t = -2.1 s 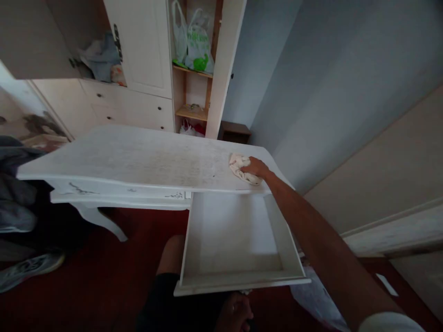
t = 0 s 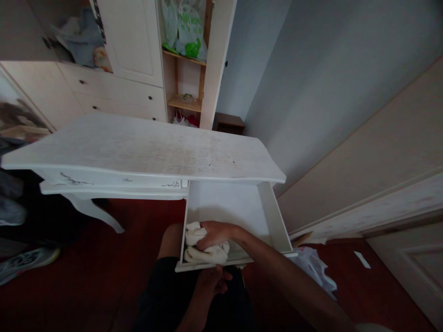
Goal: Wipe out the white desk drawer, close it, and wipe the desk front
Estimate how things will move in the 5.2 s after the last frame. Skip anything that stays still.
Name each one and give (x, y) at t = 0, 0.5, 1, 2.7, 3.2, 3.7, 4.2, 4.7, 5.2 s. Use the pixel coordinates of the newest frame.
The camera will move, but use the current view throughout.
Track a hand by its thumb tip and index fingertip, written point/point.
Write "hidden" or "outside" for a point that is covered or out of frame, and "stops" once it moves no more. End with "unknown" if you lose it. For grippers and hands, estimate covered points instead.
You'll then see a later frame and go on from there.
cream cleaning cloth: (205, 247) (219, 244) hidden (244, 215) (249, 229) (222, 219) (195, 209) (191, 239) (219, 240)
right hand: (200, 251)/(197, 244) (227, 251)/(217, 248) unknown

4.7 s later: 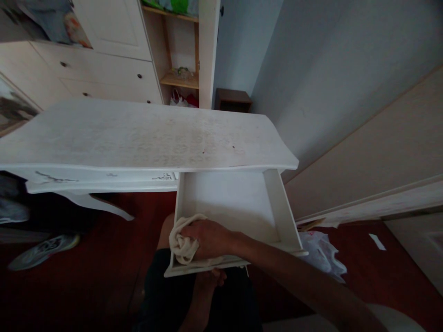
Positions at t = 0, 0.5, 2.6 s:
cream cleaning cloth: (184, 240) (217, 238) (274, 191)
white desk drawer: (233, 219) hidden (220, 227)
right hand: (183, 257)/(181, 246) (227, 253)/(220, 249) (296, 196)/(287, 182)

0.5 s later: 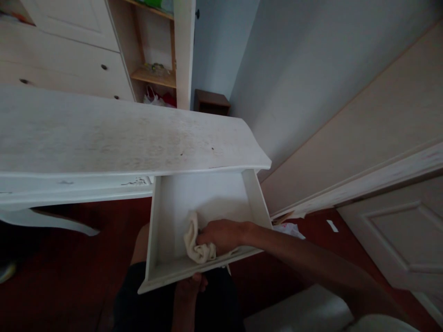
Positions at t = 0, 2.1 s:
cream cleaning cloth: (198, 242) (252, 190)
right hand: (209, 255)/(202, 253) (271, 193)/(263, 181)

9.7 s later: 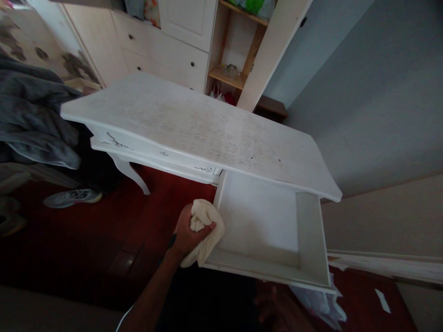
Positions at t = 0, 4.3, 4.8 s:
white desk drawer: (268, 231) (270, 190) (265, 187)
right hand: (273, 288)/(256, 290) (271, 192)/(263, 197) (267, 182)/(262, 185)

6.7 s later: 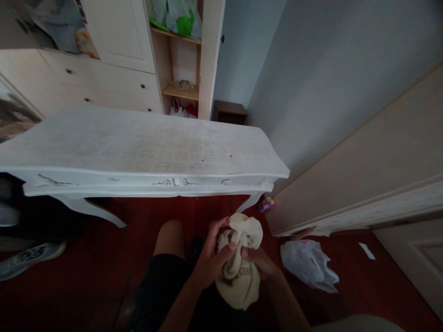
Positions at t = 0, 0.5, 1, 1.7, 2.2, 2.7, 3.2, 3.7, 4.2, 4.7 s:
cream cleaning cloth: (239, 261) (251, 231) (250, 197) (224, 207) (196, 198) (201, 198) (207, 197) (232, 194) (271, 190) (261, 155)
left hand: (233, 242)/(229, 220) (214, 225)/(212, 211) (205, 237)/(204, 233) (205, 240)/(206, 238) (194, 240)/(195, 238) (187, 240)/(190, 238) (187, 241)/(189, 239) (188, 243)/(189, 242) (194, 241)/(195, 240) (192, 239)/(190, 251)
right hand: (241, 253)/(231, 241) (248, 217)/(245, 214) (251, 184)/(257, 183) (225, 193)/(226, 193) (202, 182)/(206, 181) unknown

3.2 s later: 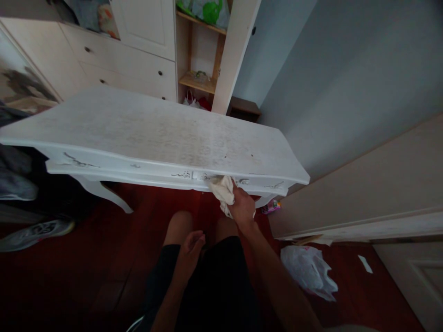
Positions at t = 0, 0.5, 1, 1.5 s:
cream cleaning cloth: (224, 194) (249, 193) (293, 194) (283, 157)
left hand: (204, 235)/(203, 233) (206, 237)/(203, 236) (210, 236)/(208, 235) (209, 234)/(205, 245)
right hand: (229, 197)/(230, 182) (255, 194)/(254, 182) (293, 189)/(292, 178) (275, 153)/(276, 141)

